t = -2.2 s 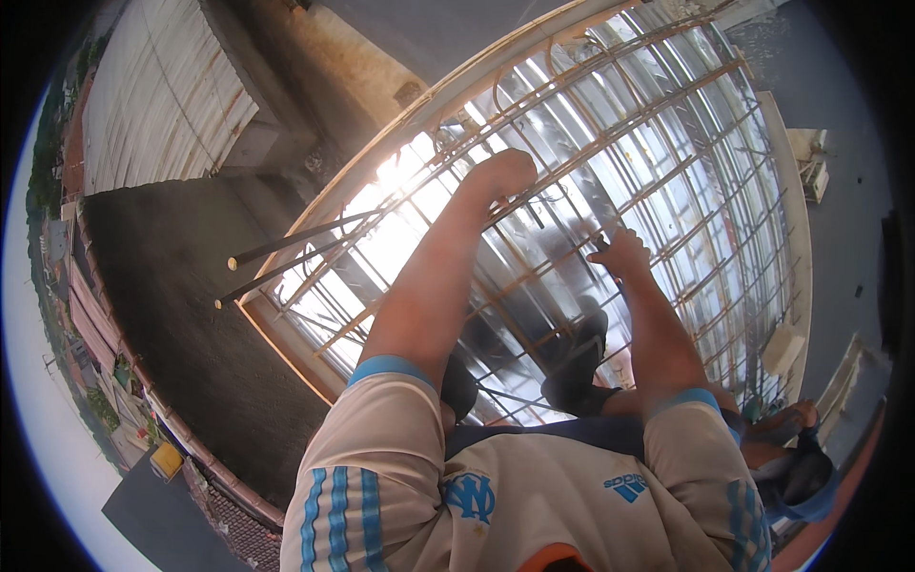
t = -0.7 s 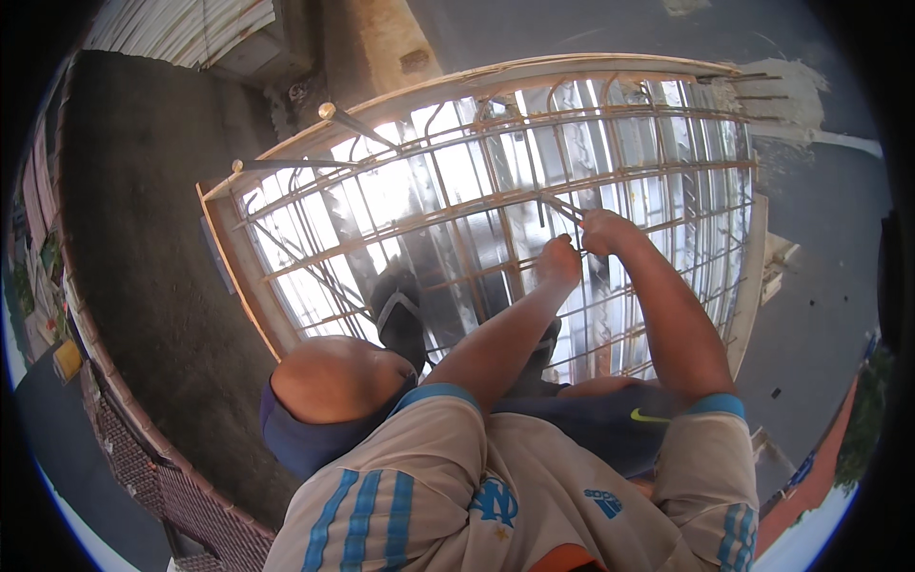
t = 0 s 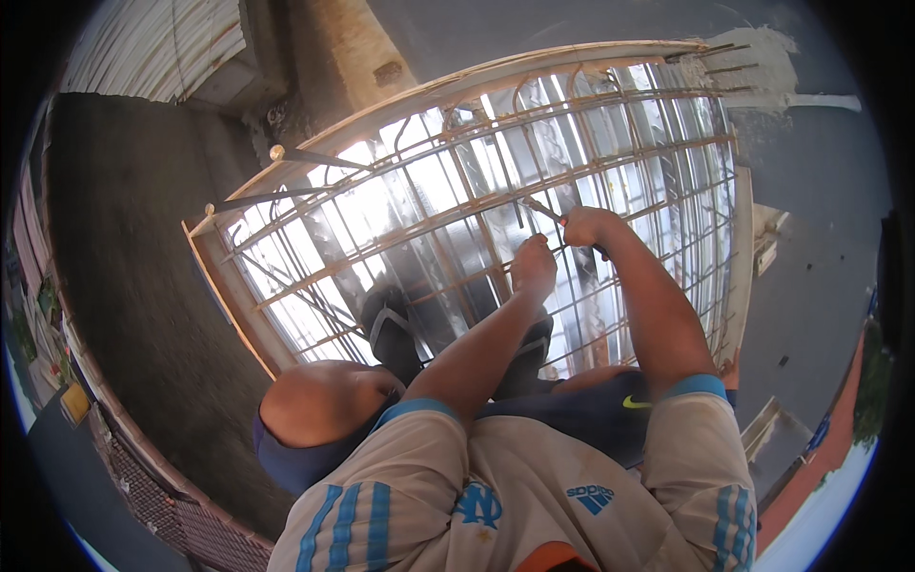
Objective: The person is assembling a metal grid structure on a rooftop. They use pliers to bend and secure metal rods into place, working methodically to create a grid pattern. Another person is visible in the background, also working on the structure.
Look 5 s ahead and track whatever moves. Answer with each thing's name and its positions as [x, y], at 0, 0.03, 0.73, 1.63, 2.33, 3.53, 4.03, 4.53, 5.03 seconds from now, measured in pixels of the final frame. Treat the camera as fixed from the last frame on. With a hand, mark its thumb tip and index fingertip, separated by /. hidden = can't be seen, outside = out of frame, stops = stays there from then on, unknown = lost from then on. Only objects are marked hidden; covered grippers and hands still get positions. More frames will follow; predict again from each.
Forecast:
black pliers with orange bands: [562, 222] [562, 222] [570, 247] [566, 245] [553, 237] [524, 253] [524, 254] [534, 240] [548, 235]
left hand: [542, 248]/[544, 242] [542, 247]/[545, 241] [552, 225]/[549, 218] [546, 220]/[559, 225] [526, 229]/[526, 234] [509, 215]/[517, 224] [515, 209]/[527, 219] [527, 213]/[534, 219] [529, 210]/[535, 218]
right hand: [574, 235]/[578, 241] [574, 237]/[577, 240] [533, 276]/[552, 255] [520, 258]/[541, 232] [550, 250]/[562, 231] [525, 252]/[519, 257] [532, 247]/[525, 255] [533, 271]/[543, 273] [560, 257]/[568, 263]

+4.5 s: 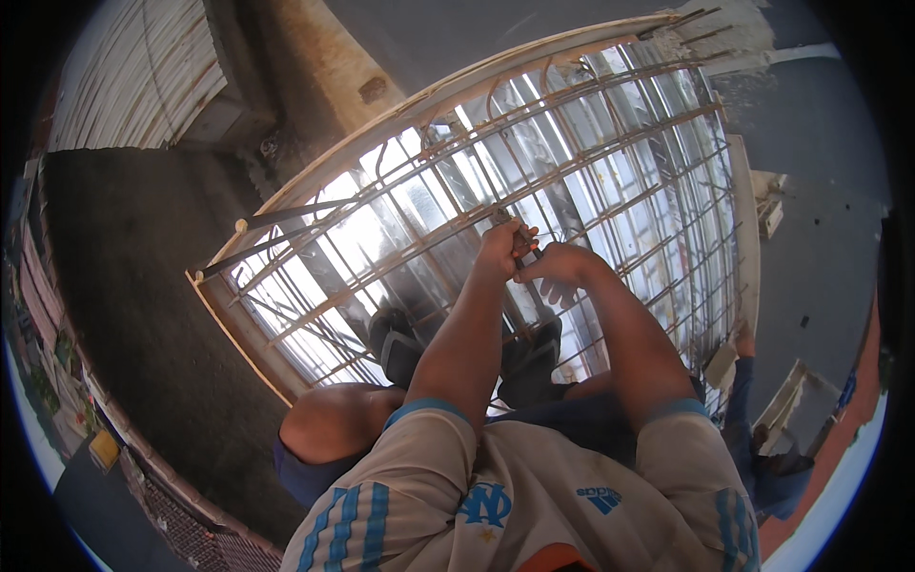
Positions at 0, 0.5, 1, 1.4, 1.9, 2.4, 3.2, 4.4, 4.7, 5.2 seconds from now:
black pliers with orange bands: [526, 246] [540, 239] [544, 243] [557, 222] [535, 256] [542, 249] [541, 256] stops
left hand: [517, 219]/[525, 224] [519, 215]/[527, 222] [534, 213]/[539, 225] [537, 205]/[549, 221] [521, 216]/[531, 228] [530, 216]/[532, 229] [526, 219]/[532, 237] [514, 217]/[524, 226] [522, 219]/[527, 226] [528, 219]/[527, 223]
right hand: [527, 279]/[539, 278] [554, 260]/[563, 264] [555, 266]/[562, 256] [576, 230]/[581, 219] [534, 280]/[536, 284] [562, 280]/[564, 271] [563, 295]/[568, 296] [561, 286]/[564, 292] [548, 287]/[557, 295] [564, 276]/[579, 265]

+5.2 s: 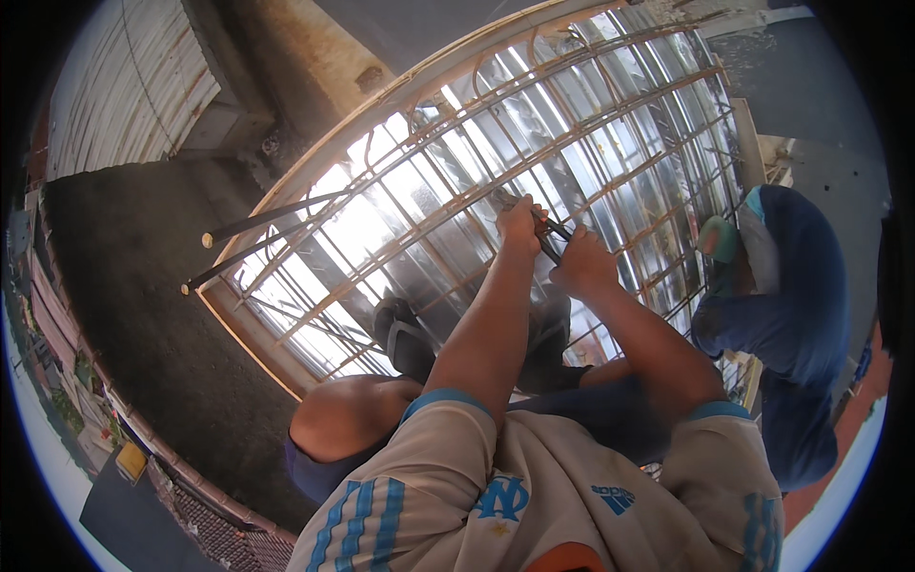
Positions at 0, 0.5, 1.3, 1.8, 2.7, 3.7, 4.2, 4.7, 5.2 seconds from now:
black pliers with orange bands: [548, 232] [532, 236] [535, 236] [540, 235] [568, 223] [537, 238] stops
thin tie wire: hidden hidden hidden hidden hidden hidden [571, 128] [542, 137] [536, 128]
left hand: [526, 195]/[525, 200] [512, 195]/[521, 203] [503, 202]/[523, 203] [506, 197]/[523, 204] [520, 197]/[520, 198] [511, 121]/[501, 126] [465, 111]/[457, 126] [483, 129]/[472, 144] [517, 119]/[504, 133]
right hand: [567, 253]/[581, 241] [540, 267]/[537, 278] [557, 254]/[562, 248] [552, 270]/[559, 260] [586, 265]/[582, 261] [540, 161]/[545, 165] [591, 135]/[585, 146] [589, 139]/[610, 118] [546, 138]/[544, 141]

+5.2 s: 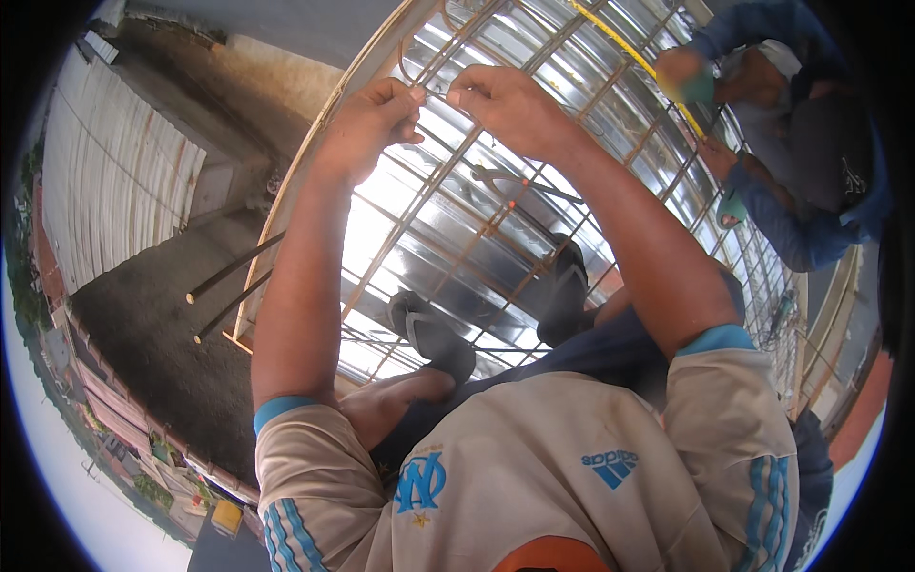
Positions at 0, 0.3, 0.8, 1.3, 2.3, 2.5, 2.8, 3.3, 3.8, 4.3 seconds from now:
thin tie wire: [436, 94] [444, 119] [426, 249] [396, 258] [397, 249] [395, 248] [393, 253] [384, 255] [386, 269] [375, 282]
left hand: [422, 93]/[417, 111] [439, 125]/[432, 137] [420, 255]/[419, 266] [370, 256]/[371, 254] [387, 231]/[390, 235] [382, 231]/[387, 233] [380, 236]/[386, 234] [368, 244]/[370, 242] [376, 262]/[374, 257] [363, 275]/[363, 272]
right hand: [455, 99]/[461, 102] [461, 115]/[466, 115] [450, 235]/[452, 233] [434, 267]/[432, 271] [414, 254]/[412, 256] [415, 255]/[413, 255] [411, 261]/[411, 258] [409, 261]/[405, 259] [411, 273]/[407, 268] [399, 282]/[396, 280]

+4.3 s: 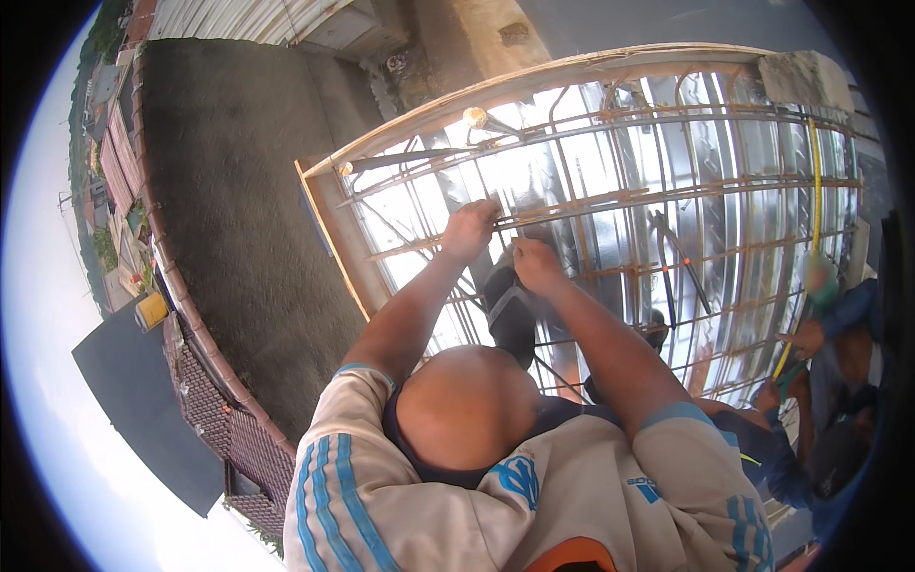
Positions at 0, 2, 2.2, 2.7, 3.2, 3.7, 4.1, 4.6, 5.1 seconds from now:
thin tie wire: [505, 233] [523, 219] [519, 221] [517, 224] [522, 218] [521, 223] [539, 217] [544, 222] [529, 227]
left hand: [493, 216]/[494, 213] [516, 222]/[524, 208] [512, 209]/[514, 207] [505, 199]/[507, 201] [516, 216]/[518, 210] [527, 232]/[532, 219] [530, 226]/[529, 218] stops
right hand: [518, 248]/[513, 242] [530, 227]/[530, 229] [529, 253]/[525, 255] [522, 267]/[519, 271] [532, 246]/[528, 245] [531, 234]/[527, 224] [549, 221]/[550, 218] [558, 240]/[558, 241] [529, 236]/[527, 242]

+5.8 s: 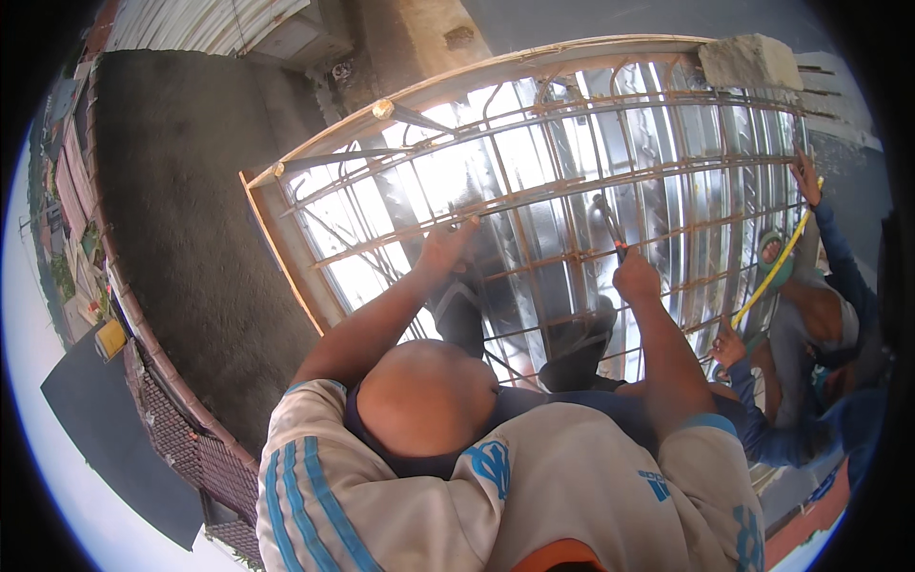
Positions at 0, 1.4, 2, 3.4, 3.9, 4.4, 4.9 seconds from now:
black pliers with orange bands: [619, 243] [507, 236] [494, 262] [508, 261] [523, 241] [504, 277] [531, 243]
left hand: [466, 229]/[465, 237] [483, 243]/[489, 252] [455, 237]/[453, 233] [500, 258]/[509, 242] [506, 249]/[518, 226] [498, 267]/[507, 249] [515, 254]/[525, 229]
right hand: [624, 268]/[631, 258] [533, 260]/[536, 245] [503, 289]/[508, 289] [516, 287]/[533, 264] [550, 245]/[555, 243] [506, 300]/[503, 307] [555, 258]/[557, 244]

